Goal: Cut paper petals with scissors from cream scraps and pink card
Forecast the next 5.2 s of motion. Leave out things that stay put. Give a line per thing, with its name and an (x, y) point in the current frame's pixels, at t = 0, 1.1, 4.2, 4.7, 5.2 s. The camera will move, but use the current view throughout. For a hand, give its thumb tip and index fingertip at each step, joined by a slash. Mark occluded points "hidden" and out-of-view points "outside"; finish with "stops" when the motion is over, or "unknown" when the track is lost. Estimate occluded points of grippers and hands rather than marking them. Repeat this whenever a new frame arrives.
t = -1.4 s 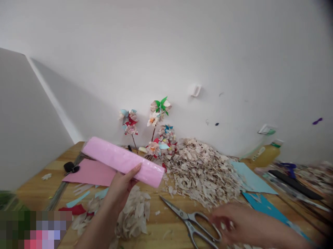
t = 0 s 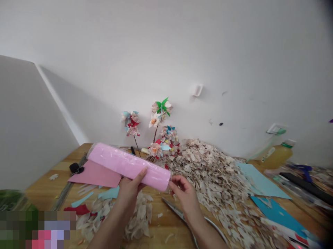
pink crepe paper roll: (130, 167) (138, 173) (175, 183) (139, 203) (155, 205)
left hand: (145, 168)/(143, 165) (140, 166)/(141, 163) (171, 202)/(162, 183) (141, 178)/(145, 177) (155, 185)/(157, 183)
right hand: (168, 181)/(170, 181) (163, 186)/(165, 182) (207, 201)/(205, 194) unknown

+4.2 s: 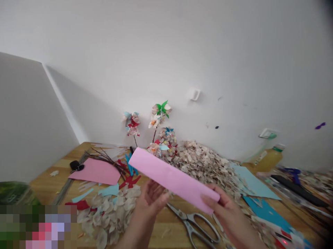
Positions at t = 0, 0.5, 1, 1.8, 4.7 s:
pink crepe paper roll: (173, 179) (138, 197) (154, 199) (156, 201) (144, 209)
left hand: (168, 194)/(161, 179) (141, 175)/(144, 174) (154, 181)/(155, 179) (156, 186)/(160, 195) (153, 186)/(157, 193)

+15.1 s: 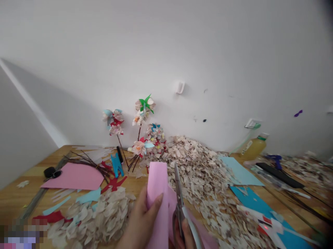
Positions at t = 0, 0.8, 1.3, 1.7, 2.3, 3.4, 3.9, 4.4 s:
silver scissors: hidden hidden (195, 201) (204, 200) (204, 202) (212, 213) stops
pink crepe paper roll: (158, 204) (115, 169) (94, 151) stops
pink crepe paper sheet: (198, 230) (198, 230) (198, 230) (184, 213) (181, 210) (171, 247) (173, 197) (178, 231)

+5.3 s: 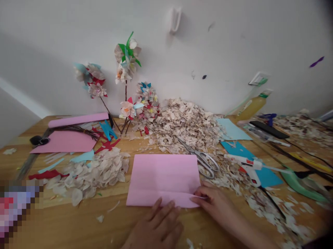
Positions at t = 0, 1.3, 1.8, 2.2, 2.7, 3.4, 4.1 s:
pink crepe paper sheet: (164, 181) (166, 178) (166, 178) (166, 178) (165, 176) stops
left hand: (167, 228)/(178, 222) (158, 218)/(169, 204) (167, 238)/(169, 201) (167, 241)/(170, 201) (169, 239)/(170, 196) (170, 235)/(170, 194) (170, 235)/(170, 194)
right hand: (193, 197)/(197, 205) (189, 190)/(191, 197) (190, 192)/(192, 193) (190, 192)/(191, 191) (192, 189)/(194, 181) (194, 186)/(195, 180) (190, 186)/(187, 182)

